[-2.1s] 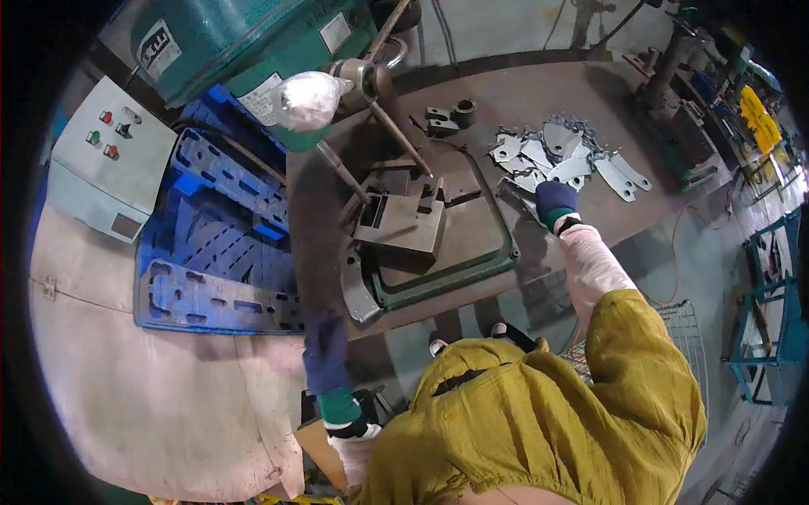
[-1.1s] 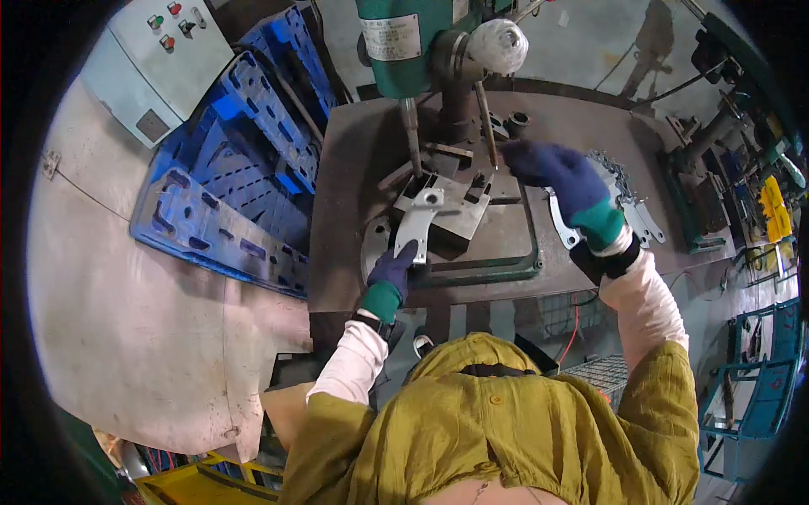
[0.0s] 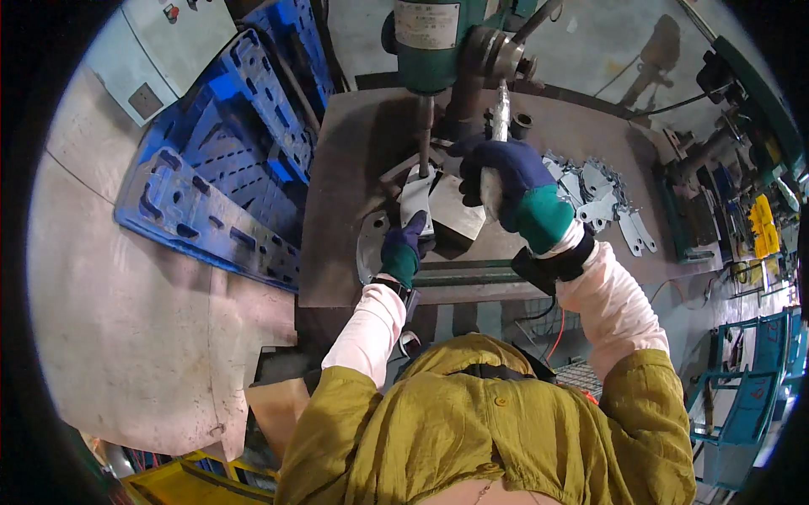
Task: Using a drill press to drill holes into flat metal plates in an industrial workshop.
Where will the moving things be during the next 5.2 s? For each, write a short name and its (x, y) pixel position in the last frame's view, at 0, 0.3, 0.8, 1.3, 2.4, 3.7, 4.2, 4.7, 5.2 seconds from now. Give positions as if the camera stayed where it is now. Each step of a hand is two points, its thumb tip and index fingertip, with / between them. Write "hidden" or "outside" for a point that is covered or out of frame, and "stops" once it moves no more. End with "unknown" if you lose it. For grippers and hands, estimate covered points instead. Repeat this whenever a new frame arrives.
curved metal plate with holes: (416, 199) (416, 200) (416, 200) (415, 201) (416, 200) (371, 251) (369, 244) (353, 242) (368, 241)
drill press feed handle with wrapped grip: (499, 133) (500, 130) (503, 125) (510, 120) (518, 104) (458, 50) stops
left hand: (420, 211)/(421, 219) (417, 210)/(420, 219) (420, 209)/(416, 226) (418, 217)/(412, 227) (422, 220)/(408, 236) (363, 271)/(352, 272) (383, 260)/(345, 256) (361, 261)/(318, 265) (449, 270)/(448, 263)
right hand: (475, 175)/(455, 152) (475, 152)/(469, 152) (485, 145)/(489, 141) (494, 133)/(500, 126) (509, 112)/(516, 102) (583, 192)/(559, 199) (576, 246)/(581, 244) (556, 243)/(575, 234) (580, 236)/(582, 229)

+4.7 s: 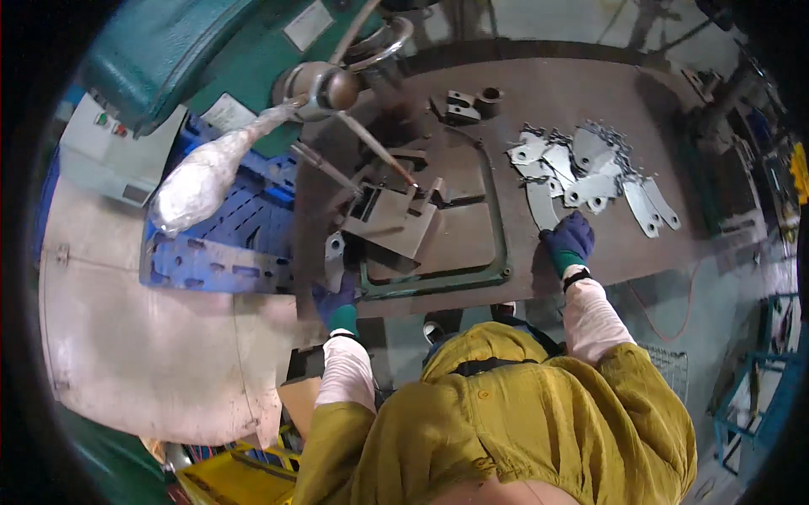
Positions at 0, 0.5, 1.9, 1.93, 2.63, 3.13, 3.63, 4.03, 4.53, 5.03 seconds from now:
curved metal plate with holes: (541, 206) (541, 201) (367, 224) (365, 224) (371, 217) (370, 219) (377, 217) (381, 215) (378, 218) (374, 212)
drill press feed handle with wrapped grip: (215, 170) (215, 170) (222, 162) (219, 163) (275, 230) (354, 163) (377, 139) (379, 133) (369, 136) (373, 128)
left hand: (346, 276)/(313, 284) (411, 282)/(416, 273) (368, 234)/(373, 236) (367, 234)/(372, 235) (371, 226)/(373, 228) (371, 228)/(370, 237) (376, 230)/(370, 236) (379, 232)/(376, 231) (376, 233)/(369, 225) (374, 227)/(376, 225)
right hand: (546, 230)/(570, 217) (562, 226)/(565, 217) (219, 82)/(195, 141) (217, 84)/(193, 143) (311, 229)/(299, 215) (375, 191)/(373, 179) (395, 160)/(400, 141) (404, 144)/(405, 132) (400, 142)/(396, 128) (405, 138)/(409, 122)

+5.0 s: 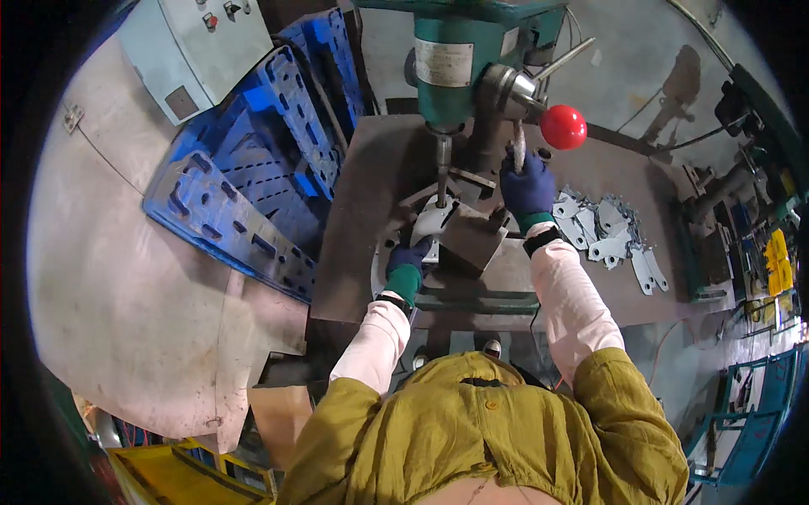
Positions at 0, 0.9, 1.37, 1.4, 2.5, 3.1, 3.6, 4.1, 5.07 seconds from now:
curved metal plate with holes: (430, 225) (444, 236) (466, 240) (468, 242) (428, 218) (416, 219) (408, 225) (422, 223) (431, 225)
curved metal plate with holes: (608, 247) (608, 247) (608, 247) (608, 247) (608, 247) (594, 252) (584, 276) (570, 256) (487, 181)
drill press feed handle with wrapped grip: (518, 145) (544, 99) stops
left hand: (430, 238)/(424, 239) (446, 250)/(444, 247) (460, 253)/(458, 253) (463, 256)/(462, 256) (429, 237)/(428, 236) (410, 254)/(401, 250) (408, 258)/(399, 244) (420, 239)/(417, 242) (429, 234)/(433, 240)
right hand: (507, 165)/(514, 154) (414, 196)/(405, 143) (454, 61)/(465, 55) (456, 60)/(468, 55) (588, 281)/(600, 278) (614, 250)/(627, 247) (611, 276)/(621, 262) (573, 307)/(567, 292) (493, 213)/(501, 205)

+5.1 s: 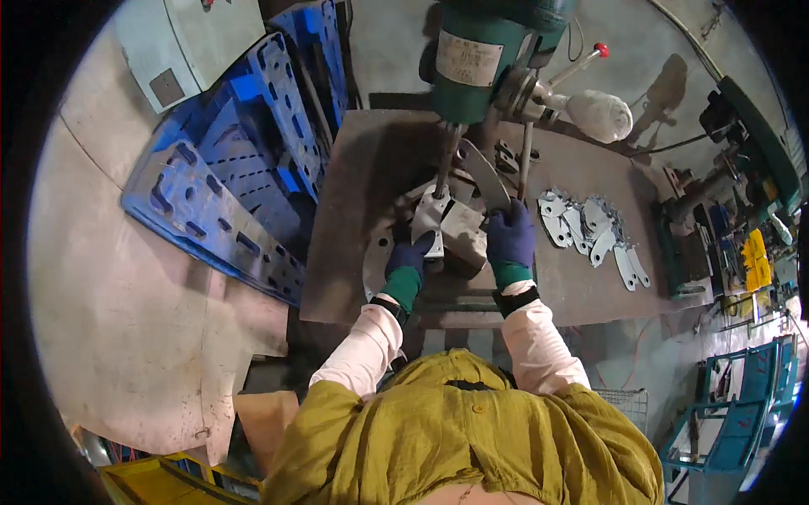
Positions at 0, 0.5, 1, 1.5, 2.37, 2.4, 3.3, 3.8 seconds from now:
curved metal plate with holes: (488, 179) (510, 248) (552, 267) (556, 260) stops
drill press feed handle with wrapped grip: (589, 112) (589, 112) (589, 112) (589, 112) (578, 106) (582, 108) (611, 116) (593, 110)
left hand: (426, 230)/(429, 237) (426, 239)/(428, 240) (385, 235)/(380, 223) (380, 87)/(385, 65) (487, 55)/(496, 32) (488, 58)/(497, 34) (376, 216)/(386, 224) (429, 243)/(429, 246)
right hand: (494, 211)/(500, 203) (523, 276)/(522, 270) (553, 294)/(560, 282) (644, 196)/(651, 166) (591, 80)/(611, 28) (590, 78)/(611, 26) (619, 72)/(549, 80) (617, 70)/(572, 67)

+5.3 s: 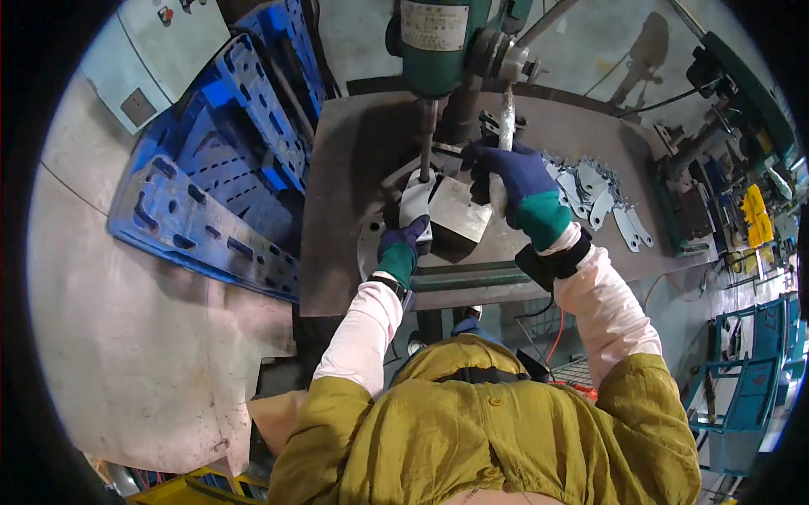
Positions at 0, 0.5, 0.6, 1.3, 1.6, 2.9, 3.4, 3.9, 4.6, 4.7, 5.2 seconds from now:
curved metal plate with holes: (415, 203) (411, 203) (415, 202) (414, 204) (415, 205) (416, 204) (418, 229) (340, 264) stops
curved metal plate with holes: (556, 229) (556, 229) (556, 229) (556, 229) (556, 229) (556, 229) (556, 229) (556, 229) (551, 233) (555, 231) (528, 252)
drill press feed handle with wrapped grip: (504, 136) (500, 129) (505, 131) (505, 126) (509, 123) (507, 133) (578, 55) (385, 78) stops
left hand: (424, 215)/(419, 226) (420, 217)/(410, 237) (425, 218)/(414, 238) (416, 217)/(412, 230) (422, 218)/(414, 227) (424, 211)/(418, 227) (409, 244)/(407, 245) (340, 273)/(331, 283) (331, 275)/(320, 271) (365, 270)/(359, 263) (473, 289)/(470, 285)
right hand: (482, 169)/(472, 158) (479, 149)/(475, 144) (486, 152)/(481, 144) (488, 137)/(494, 129) (495, 131)/(503, 121) (488, 170)/(469, 159) (569, 60)/(517, 69) (585, 237)/(568, 244) (554, 262)/(557, 263) (553, 253)/(557, 253) (545, 249)/(549, 241)

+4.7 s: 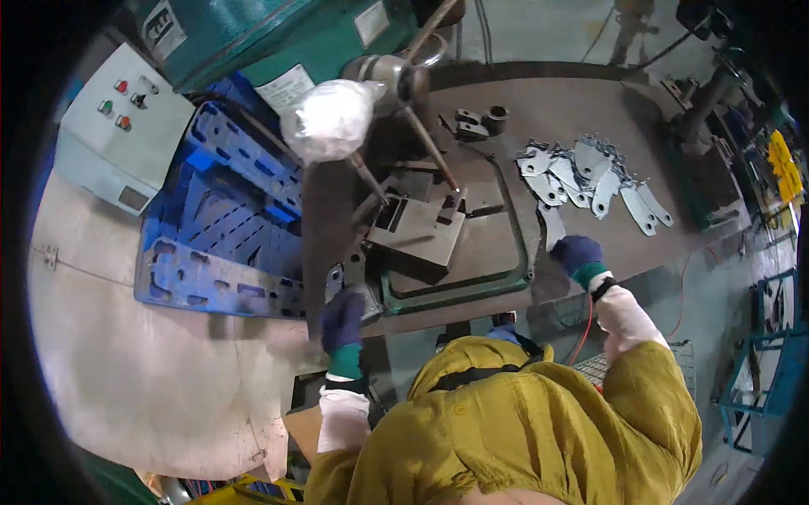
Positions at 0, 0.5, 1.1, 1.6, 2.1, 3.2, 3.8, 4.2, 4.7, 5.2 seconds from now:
curved metal plate with holes: (554, 227) (527, 256) (420, 327) (393, 238) (388, 230) (387, 230) (387, 231) (383, 232) stops
drill press feed handle with wrapped grip: (331, 119) (331, 119) (331, 119) (431, 51) (455, 44) (466, 130) (471, 122) (473, 121) (483, 109) (483, 91)
left hand: (353, 300)/(350, 292) (460, 306)/(461, 300) (409, 301)/(431, 298) (399, 253)/(400, 244) (391, 238)/(398, 247) (402, 245)/(398, 255) (395, 235)/(390, 247) stops
right hand: (553, 253)/(559, 251) (543, 249)/(549, 239) (432, 286)/(410, 256) (426, 69)/(351, 124) (360, 27)/(283, 88) (419, 173)/(421, 169) (434, 148)/(441, 134) (437, 146)/(443, 131) (447, 130)/(450, 113) (462, 106)/(459, 87)

